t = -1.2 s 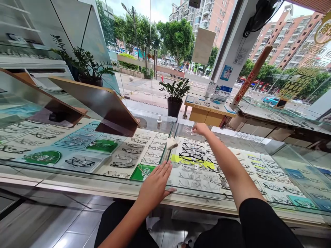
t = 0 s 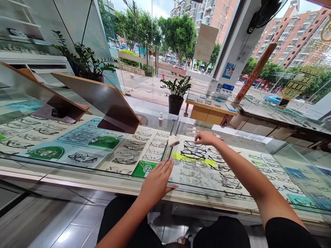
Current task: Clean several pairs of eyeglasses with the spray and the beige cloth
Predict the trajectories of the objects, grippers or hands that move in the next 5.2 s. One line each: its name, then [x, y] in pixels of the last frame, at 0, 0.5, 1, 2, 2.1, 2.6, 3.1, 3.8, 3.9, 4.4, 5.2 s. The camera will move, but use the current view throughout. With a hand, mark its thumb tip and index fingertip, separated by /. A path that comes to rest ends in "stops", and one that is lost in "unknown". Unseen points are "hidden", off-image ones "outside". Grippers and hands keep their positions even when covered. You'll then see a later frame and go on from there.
black-framed eyeglasses: [188, 154] [188, 154] [188, 154] [189, 154] [189, 153] [190, 148] stops
right hand: [195, 142]/[196, 142] [195, 137]/[194, 136] [197, 148]/[197, 148] [195, 155]/[195, 154] [196, 153]/[195, 154] [195, 151]/[195, 152] [196, 159]/[194, 161] [206, 154]/[207, 155] [214, 158]/[214, 159] [227, 179]/[227, 179] [221, 139]/[220, 139]

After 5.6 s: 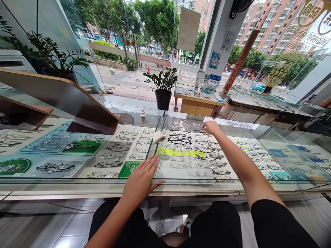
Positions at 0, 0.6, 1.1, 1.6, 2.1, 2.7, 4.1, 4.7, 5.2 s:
right hand: [203, 128]/[203, 129] [204, 128]/[202, 128] [205, 131]/[204, 131] [204, 132]/[203, 133] [203, 131]/[203, 132] [204, 137]/[203, 137] [206, 145]/[205, 143] [210, 164]/[211, 164] [205, 152]/[206, 152]

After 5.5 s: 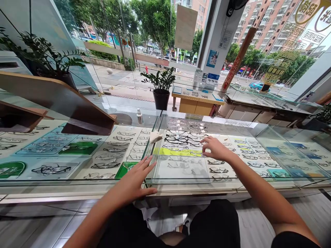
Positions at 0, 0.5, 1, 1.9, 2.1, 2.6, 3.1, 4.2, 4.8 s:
clear-framed eyeglasses: [195, 152] [185, 122] [181, 126] [183, 130] [183, 130] [183, 127] [191, 122] [201, 117] [198, 117]
small spray bottle: [140, 117] [140, 117] [140, 117] [140, 117] [140, 117] [140, 117] [140, 117] [138, 114] [143, 111]
left hand: [158, 186]/[157, 161] [181, 124]/[173, 129] [181, 126]/[180, 130] [184, 129]/[182, 132] [183, 128]/[181, 131] [170, 119]/[167, 119] [169, 113]/[180, 120] [147, 114]/[139, 109] [149, 110]/[147, 112]
right hand: [203, 152]/[204, 153] [193, 124]/[192, 125] [190, 128]/[185, 125] [186, 126]/[185, 129] [187, 126]/[186, 129] [192, 126]/[192, 130] [195, 121]/[195, 124] [202, 119]/[202, 119] [197, 121]/[198, 121]

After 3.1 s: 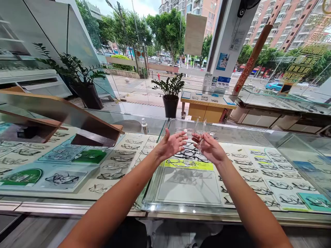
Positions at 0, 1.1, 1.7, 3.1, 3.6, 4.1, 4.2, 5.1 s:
clear-framed eyeglasses: [199, 136] [210, 130] [206, 130] [192, 136] [199, 134] stops
small spray bottle: [144, 127] [143, 125] [147, 122] [183, 138] [184, 137] [144, 127] stops
left hand: [173, 127]/[186, 134] [152, 125]/[145, 120] [154, 122]/[153, 123] [185, 136]/[183, 148] [183, 135]/[181, 145] [150, 130]/[147, 126] [149, 132]/[147, 127] [165, 146]/[163, 145]
right hand: [203, 136]/[204, 139] [212, 134]/[213, 133] [205, 136]/[207, 136] [197, 140]/[196, 141] [201, 137]/[200, 139] stops

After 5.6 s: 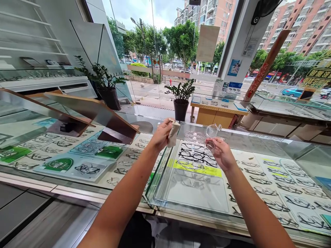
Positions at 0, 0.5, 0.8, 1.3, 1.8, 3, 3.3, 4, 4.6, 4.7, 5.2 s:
clear-framed eyeglasses: [210, 138] [207, 140] [204, 142] [199, 146] [198, 147] [200, 146] [198, 147] stops
beige cloth: [173, 134] [179, 140] [184, 143] [191, 138] [195, 139] [193, 137] [195, 139] [194, 141] [200, 135] [201, 136] [203, 137]
left hand: [176, 123]/[174, 123] [180, 128]/[181, 130] [184, 130]/[186, 131] [190, 133]/[192, 132] [195, 137]/[190, 134] [193, 133]/[188, 136] [195, 134]/[194, 140] [200, 139]/[196, 142] [193, 136]/[194, 131] [194, 135]/[192, 134] [198, 138]/[194, 133]
right hand: [213, 140]/[212, 141] [209, 142]/[208, 144] [206, 145]/[206, 147] [203, 147]/[202, 149] [199, 148]/[198, 150] [201, 146]/[200, 149] [200, 147]/[199, 150] stops

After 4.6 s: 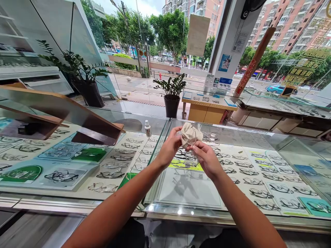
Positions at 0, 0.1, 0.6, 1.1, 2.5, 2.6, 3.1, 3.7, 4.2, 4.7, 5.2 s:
clear-framed eyeglasses: [189, 147] [190, 148] [189, 148] [189, 150] [187, 153] [187, 153] [187, 153] [187, 152] [187, 151] [191, 147] [178, 152]
beige cloth: [190, 134] [191, 135] [193, 137] [192, 138] [189, 144] [189, 143] [189, 143] [188, 142] [189, 140] [182, 139] [182, 165]
left hand: [184, 134]/[185, 129] [185, 134]/[182, 132] [189, 136]/[185, 131] [191, 142]/[193, 141] [191, 138]/[189, 142] [189, 137]/[188, 143] [188, 137]/[188, 147] [188, 138]/[188, 144] [190, 141]/[190, 143] [177, 127]/[184, 134] [183, 149]/[176, 160]
right hand: [192, 146]/[191, 149] [192, 146]/[191, 150] [192, 147]/[189, 150] [192, 149]/[188, 152] [189, 151]/[186, 153] [190, 150]/[188, 151] [189, 151]/[187, 152] [189, 150]/[187, 150] [190, 150]/[188, 151] [196, 148]/[196, 150] [199, 154]/[193, 165]

